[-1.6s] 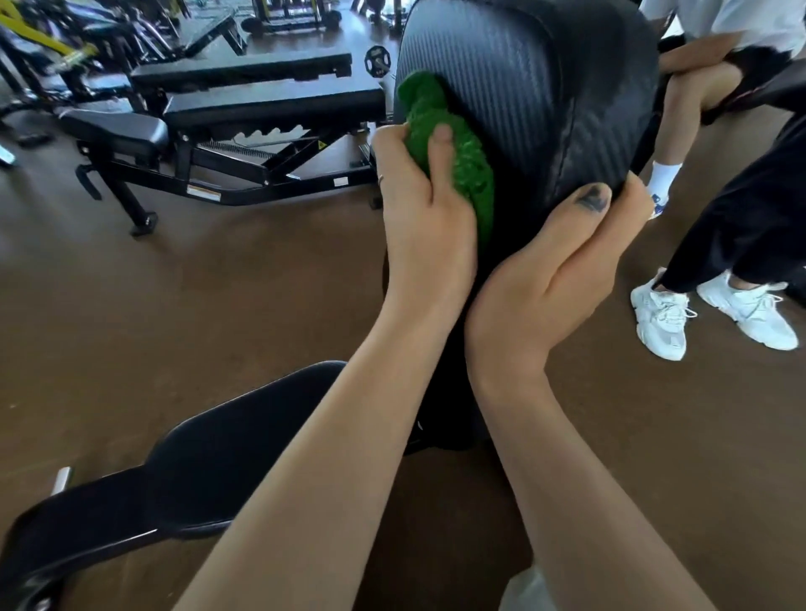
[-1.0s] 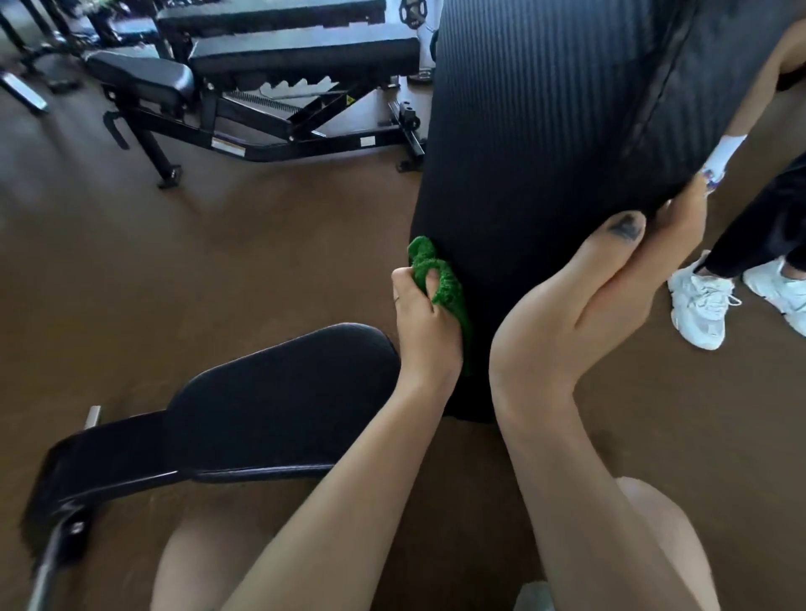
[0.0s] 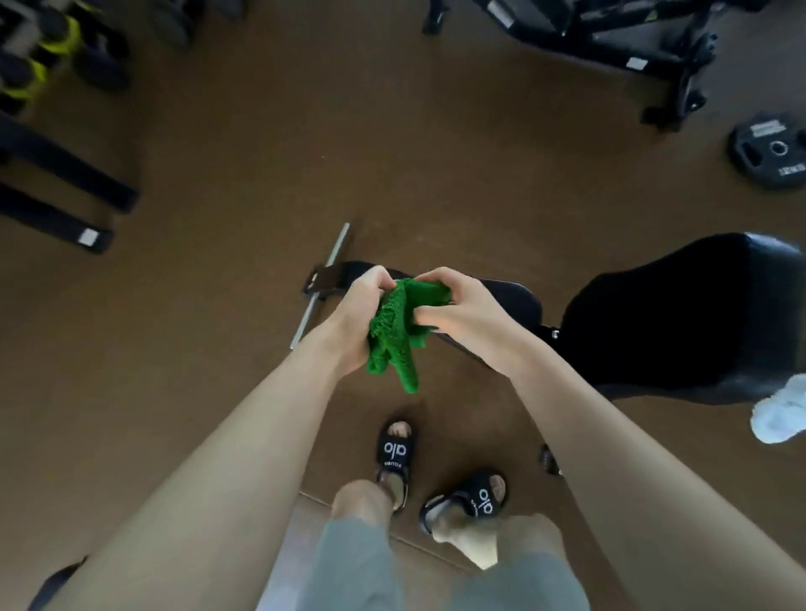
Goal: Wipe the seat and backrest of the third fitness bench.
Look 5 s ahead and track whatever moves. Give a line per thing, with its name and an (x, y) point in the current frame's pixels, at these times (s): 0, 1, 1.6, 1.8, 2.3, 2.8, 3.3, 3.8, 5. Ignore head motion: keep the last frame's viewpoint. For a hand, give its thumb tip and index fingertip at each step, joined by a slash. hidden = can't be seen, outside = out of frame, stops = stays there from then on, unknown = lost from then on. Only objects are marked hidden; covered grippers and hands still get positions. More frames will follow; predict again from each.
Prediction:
green cleaning cloth: (401, 325) (152, 180) outside outside outside outside outside outside outside
left hand: (392, 287)/(417, 311) (112, 160)/(150, 156) outside outside outside outside outside outside outside
right hand: (418, 320)/(409, 293) (174, 181)/(164, 163) outside outside outside outside outside outside outside

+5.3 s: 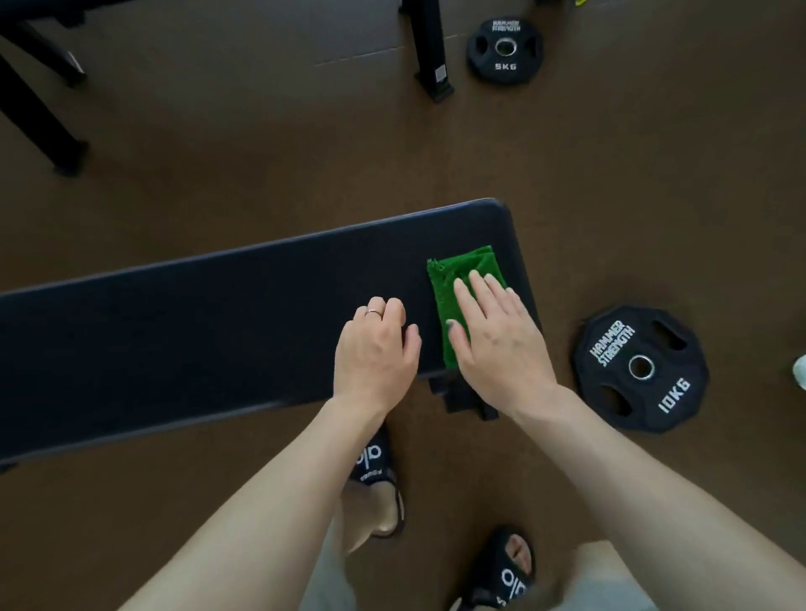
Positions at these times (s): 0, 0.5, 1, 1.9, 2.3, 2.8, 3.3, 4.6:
green cleaning cloth: (463, 292) (449, 253) (467, 300) (492, 311) (486, 273) (492, 262) (497, 266) (494, 332)
right hand: (454, 320)/(463, 280) (421, 243)/(421, 206) (443, 290)/(437, 251) (466, 307)/(468, 265) (480, 267)/(486, 228) (488, 253)/(499, 218) (504, 249)/(519, 216) (462, 336)/(470, 302)

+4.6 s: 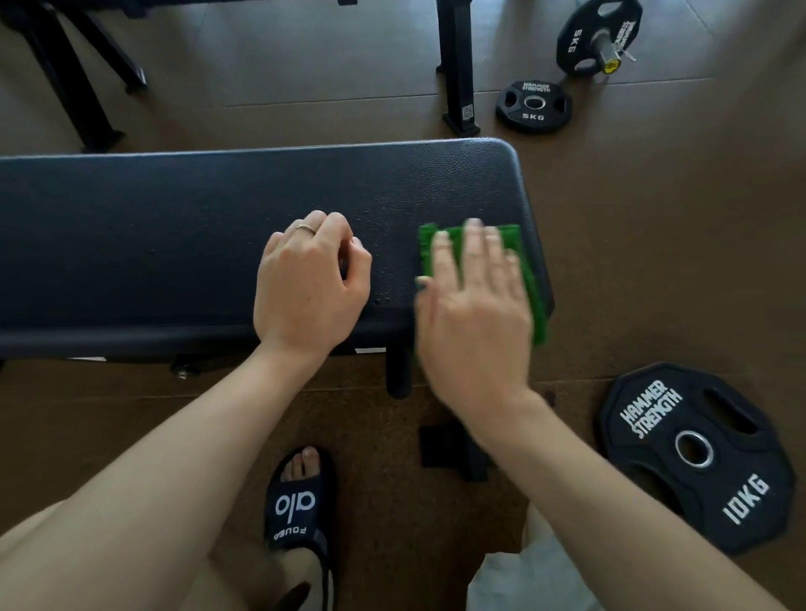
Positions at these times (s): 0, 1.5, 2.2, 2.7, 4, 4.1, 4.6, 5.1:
green cleaning cloth: (479, 280) (366, 258) (321, 283) (299, 229) (291, 219) (359, 209) (318, 266) (299, 278)
left hand: (349, 234)/(344, 255) (200, 248)/(215, 230) (196, 247)/(215, 230) stops
right hand: (428, 271)/(449, 237) (338, 234)/(343, 188) (276, 263)/(301, 215) (264, 197)/(274, 159) (267, 198)/(281, 156) (344, 180)/(356, 142) (298, 244)/(322, 201) (271, 257)/(298, 209)

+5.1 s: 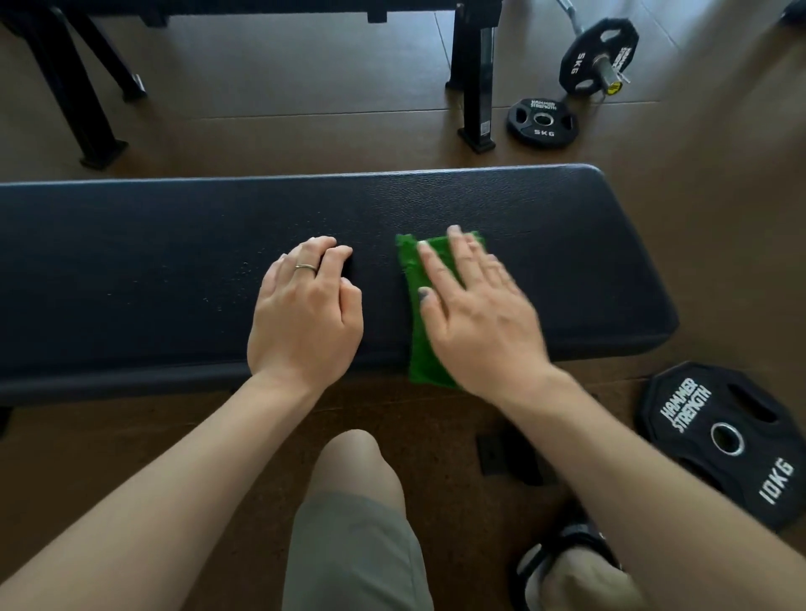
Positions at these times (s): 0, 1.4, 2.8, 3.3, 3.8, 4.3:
green cleaning cloth: (446, 302) (363, 331) (303, 230) (375, 299) (347, 268) (340, 274)
left hand: (342, 277)/(343, 252) (243, 269)/(257, 274) (244, 278)/(250, 309) (236, 277)/(248, 313) (232, 277)/(241, 313) (166, 262)/(161, 230)
right hand: (428, 283)/(435, 234) (341, 326)/(335, 273) (259, 227)/(271, 184) (339, 282)/(348, 231) (316, 252)/(325, 206) (307, 263)/(316, 214)

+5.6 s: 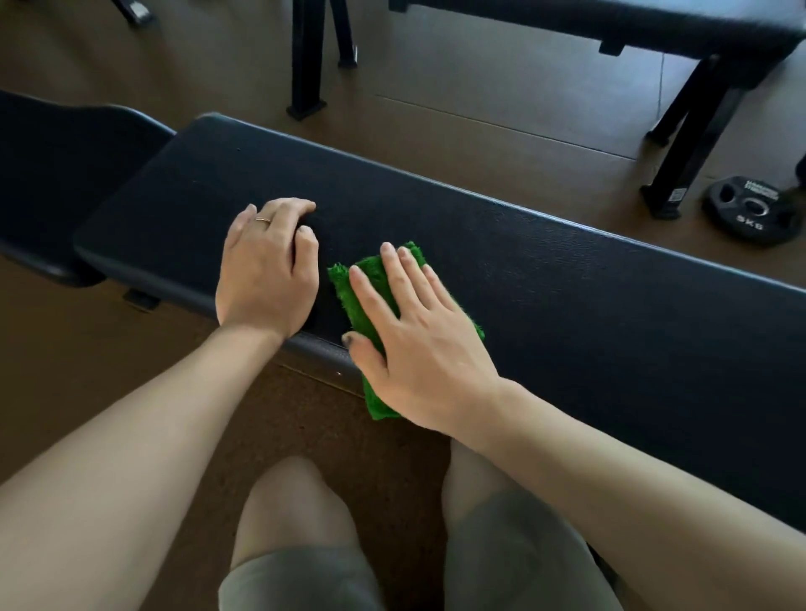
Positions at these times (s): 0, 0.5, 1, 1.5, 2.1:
green cleaning cloth: (393, 322) (455, 361) (423, 358) (399, 333) (368, 318)
left hand: (296, 227)/(306, 208) (287, 229)/(304, 211) (285, 229)/(301, 213) (279, 230)/(291, 220) (193, 229)/(190, 208)
right hand: (353, 329)/(361, 265) (432, 406)/(429, 320) (403, 405)/(396, 316) (363, 345)/(360, 275) (335, 321)/(326, 261)

